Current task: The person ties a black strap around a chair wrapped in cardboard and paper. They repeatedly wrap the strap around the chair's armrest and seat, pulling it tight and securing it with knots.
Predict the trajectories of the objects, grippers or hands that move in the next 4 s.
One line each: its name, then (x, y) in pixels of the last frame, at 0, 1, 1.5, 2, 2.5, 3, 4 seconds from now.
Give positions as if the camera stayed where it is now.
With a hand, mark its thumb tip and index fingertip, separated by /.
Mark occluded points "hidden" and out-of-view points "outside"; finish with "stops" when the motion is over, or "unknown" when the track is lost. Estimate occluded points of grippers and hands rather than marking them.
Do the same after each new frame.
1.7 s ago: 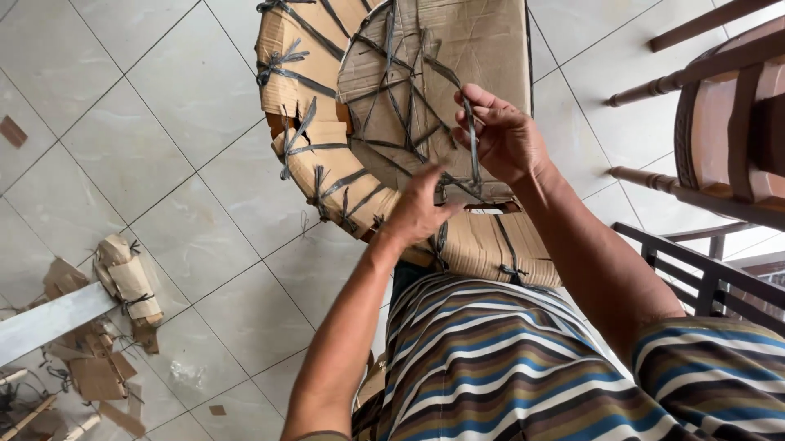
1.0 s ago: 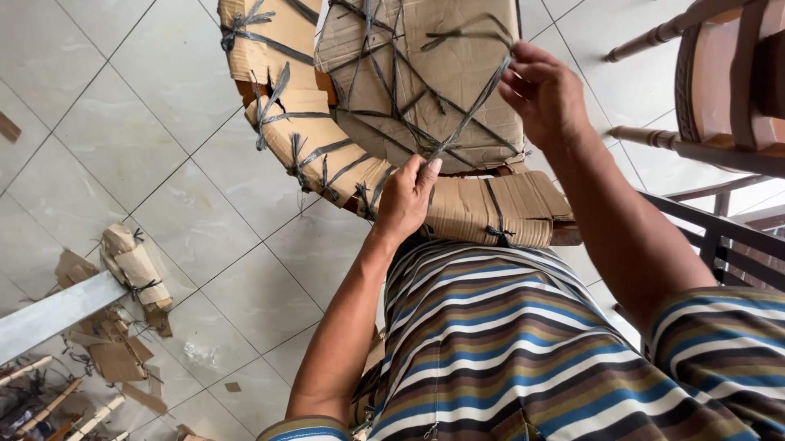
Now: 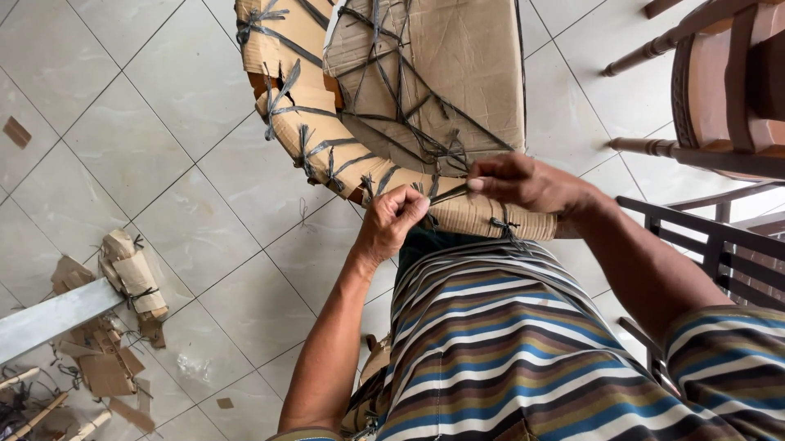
black plastic tying strap: (450, 194) (477, 127) (477, 182) (484, 174) (478, 143) (458, 189) (468, 205)
left hand: (429, 200)/(427, 213) (441, 235)/(438, 241) (432, 228)/(429, 234) (441, 238)/(439, 244) (434, 253)/(426, 265) (470, 207)/(470, 200) (467, 239)/(477, 235)
right hand: (477, 185)/(459, 184) (480, 116)/(481, 124) (471, 178)/(475, 186) (500, 178)/(497, 176) (494, 122)/(499, 138) (498, 173)/(504, 182) (467, 228)/(454, 221)

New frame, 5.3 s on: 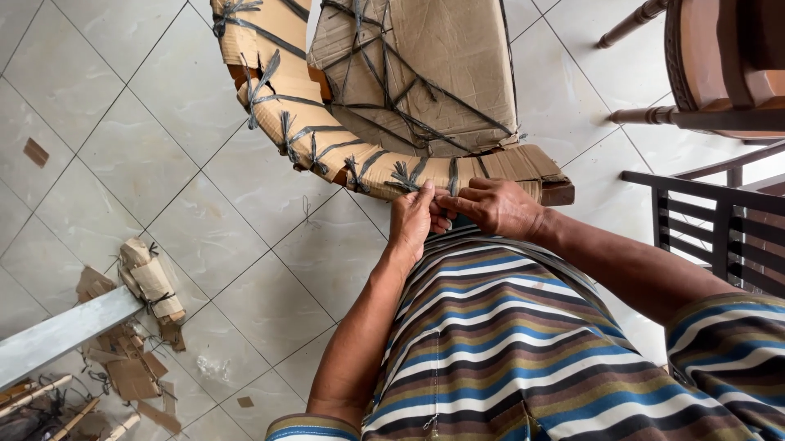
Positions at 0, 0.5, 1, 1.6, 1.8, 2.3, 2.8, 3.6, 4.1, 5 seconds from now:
black plastic tying strap: (453, 180) (452, 200) (455, 186) (457, 178) (459, 174) (447, 173) (449, 169) (443, 168) (437, 167) (459, 184)
left hand: (430, 181)/(449, 194) (469, 213)/(445, 202) (449, 225)/(436, 235) (447, 199)/(457, 209) (439, 188)/(443, 180) (450, 177)/(453, 176) (457, 177)/(456, 190) (451, 174)/(454, 186) (437, 170)/(434, 168) (442, 205)/(442, 206)
right hand: (454, 209)/(451, 211) (457, 192)/(460, 201) (455, 148)/(453, 152) (460, 150)/(456, 149) (469, 141)/(463, 138) (446, 161)/(435, 155) (452, 167)/(447, 168) (461, 193)/(439, 166) (452, 184)/(449, 174) (471, 143)/(474, 147)

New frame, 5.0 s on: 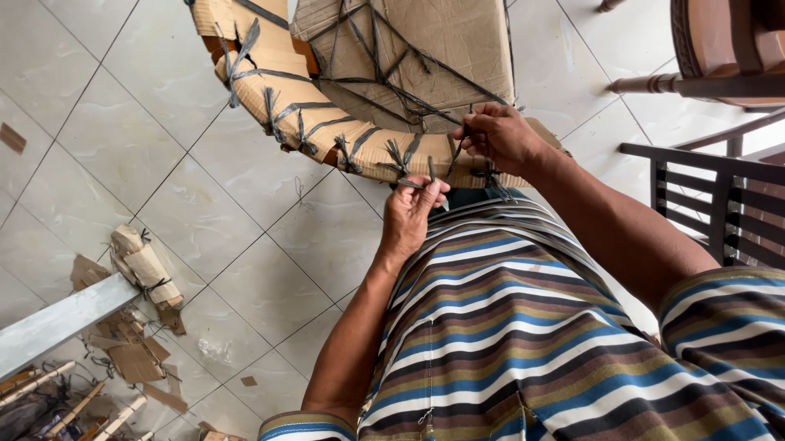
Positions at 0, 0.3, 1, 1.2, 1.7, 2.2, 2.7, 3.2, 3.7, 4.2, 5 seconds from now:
black plastic tying strap: (453, 160) (427, 181) (454, 161) (444, 185) (455, 158) (458, 146) (441, 142) (425, 145) (430, 147) (438, 163) (449, 163)
left hand: (435, 184)/(436, 184) (452, 190)/(444, 189) (450, 196)/(449, 206) (448, 198)/(446, 209) (454, 206)/(449, 209) (456, 169)/(454, 154) (450, 160)/(452, 166) (430, 155)/(427, 154) (444, 170)/(430, 158) (439, 171)/(433, 157) (450, 168)/(439, 177)
right hand: (465, 116)/(469, 121) (424, 165)/(423, 164) (468, 94)/(472, 100) (425, 144)/(424, 146) (473, 94)/(474, 98) (478, 107)/(483, 109) (450, 152)/(444, 155) (442, 164)/(444, 159) (443, 157)/(440, 151) (447, 163)/(444, 163) (448, 162)/(444, 167)

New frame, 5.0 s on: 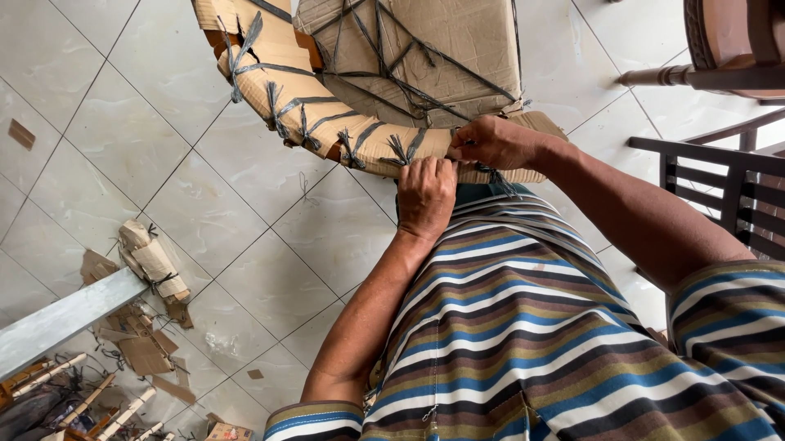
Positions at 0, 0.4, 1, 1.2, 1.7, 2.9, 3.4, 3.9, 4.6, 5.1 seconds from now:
black plastic tying strap: (454, 157) (455, 160) (453, 161) (454, 157) (455, 151) (456, 132) (448, 144) (453, 155) stops
left hand: (455, 163)/(444, 171) (450, 171)/(444, 177) (447, 172)/(444, 177) (447, 182)/(444, 186) (446, 187)/(441, 191) (455, 129)/(454, 131) (442, 129)/(451, 141) (424, 148)/(437, 158) (415, 152)/(431, 158) (438, 136)/(448, 139)
right hand: (453, 156)/(449, 161) (453, 156)/(448, 159) (452, 157)/(448, 159) (453, 142)/(455, 146) (460, 129)/(462, 137) (448, 89)/(451, 98) (457, 107)/(450, 106) (457, 146)/(464, 156) (478, 160)/(479, 164) (462, 183)/(463, 183)

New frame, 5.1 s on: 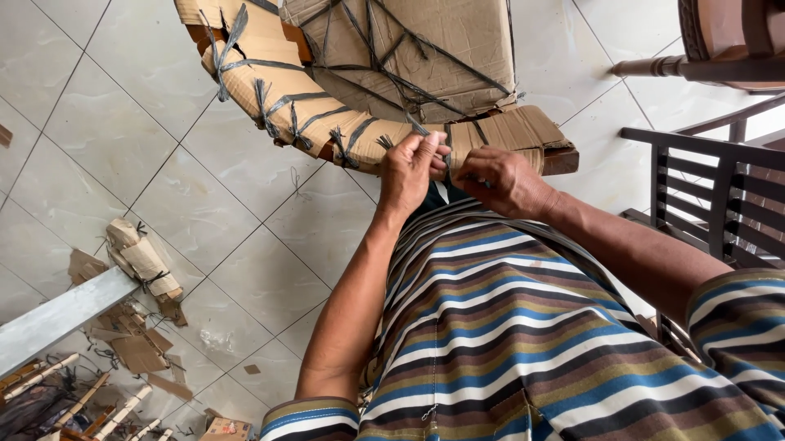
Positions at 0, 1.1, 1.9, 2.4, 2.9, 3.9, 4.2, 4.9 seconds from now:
black plastic tying strap: (446, 157) (440, 144) (440, 138) (445, 151) (439, 145) (441, 152) (439, 155) (447, 158)
left hand: (434, 135)/(443, 137) (460, 181)/(461, 180) (446, 160)/(448, 158) (440, 148)/(450, 167) (439, 147)/(434, 150) (444, 171)/(430, 146) (439, 171)/(432, 145) (461, 171)/(444, 162)
right hand: (458, 182)/(460, 183) (434, 134)/(439, 142) (442, 152)/(448, 152) (457, 141)/(456, 140) (451, 153)/(454, 149) (449, 162)/(441, 155) (447, 163)/(443, 162) (453, 161)/(447, 166)

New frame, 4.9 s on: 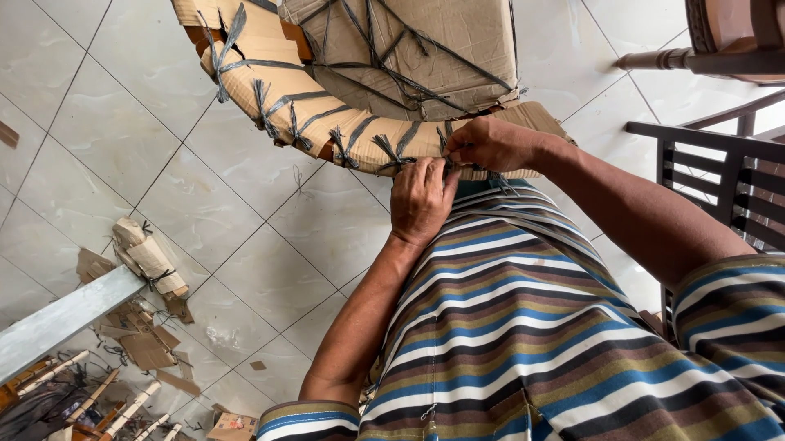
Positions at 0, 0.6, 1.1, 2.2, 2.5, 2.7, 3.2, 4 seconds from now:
black plastic tying strap: (446, 157) (448, 155) (442, 157) (452, 143) (453, 148) (459, 150) (453, 146) (429, 138)
left hand: (460, 169)/(443, 161) (451, 166)/(443, 168) (444, 167)/(439, 163) (445, 167)/(444, 158) (442, 174)/(441, 187) (447, 183)/(446, 189) (446, 156)/(457, 165) (439, 140)/(447, 158)
right hand: (452, 159)/(447, 164) (454, 158)/(445, 161) (450, 154)/(441, 155) (472, 65)/(469, 83) (485, 63)/(479, 79) (496, 72)/(490, 86) (442, 133)/(449, 137) (445, 159)/(439, 150)

